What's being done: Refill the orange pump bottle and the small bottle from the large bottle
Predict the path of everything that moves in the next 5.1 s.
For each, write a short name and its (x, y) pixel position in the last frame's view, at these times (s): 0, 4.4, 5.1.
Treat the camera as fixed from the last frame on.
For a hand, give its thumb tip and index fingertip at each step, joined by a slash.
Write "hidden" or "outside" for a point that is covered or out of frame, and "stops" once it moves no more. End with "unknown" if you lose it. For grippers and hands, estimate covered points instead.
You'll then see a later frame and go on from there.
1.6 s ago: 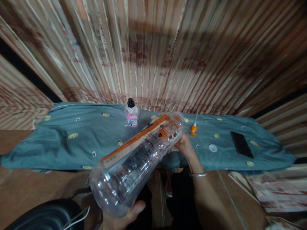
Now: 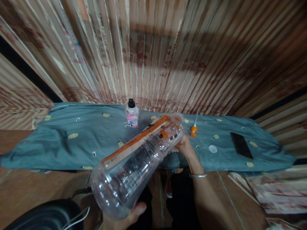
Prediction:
large clear bottle with orange label: (137, 164) (139, 161) (139, 156)
left hand: (133, 197)/(120, 176) (133, 195)/(120, 169) (136, 192)/(122, 174)

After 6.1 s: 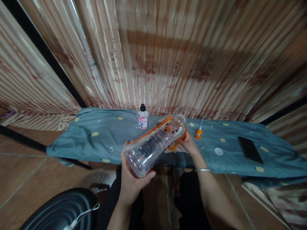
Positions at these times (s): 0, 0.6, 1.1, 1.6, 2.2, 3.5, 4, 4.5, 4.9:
left hand: (155, 170)/(129, 142) (156, 171)/(136, 147) (158, 176)/(134, 144) (157, 177)/(132, 148) (154, 179)/(139, 158) (153, 174)/(136, 157) (154, 173)/(138, 160) stops

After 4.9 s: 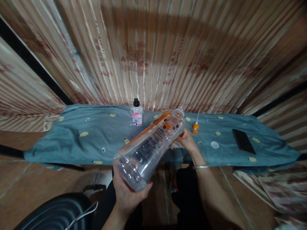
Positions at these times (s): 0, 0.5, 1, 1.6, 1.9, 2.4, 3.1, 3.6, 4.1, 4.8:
left hand: (152, 177)/(131, 164) (151, 177)/(131, 163) (152, 177)/(131, 163) (151, 176)/(132, 163) (152, 177)/(131, 163) (151, 176)/(130, 159) (152, 176)/(131, 157) (152, 176)/(130, 159) (152, 177)/(131, 161) (152, 178)/(130, 159)

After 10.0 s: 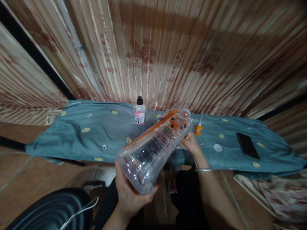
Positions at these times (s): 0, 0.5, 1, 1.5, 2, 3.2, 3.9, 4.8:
left hand: (156, 179)/(131, 155) (157, 179)/(132, 156) (158, 180)/(133, 155) (156, 181)/(132, 157) (157, 181)/(135, 165) (154, 181)/(134, 156) (154, 181)/(132, 153) (157, 182)/(135, 156)

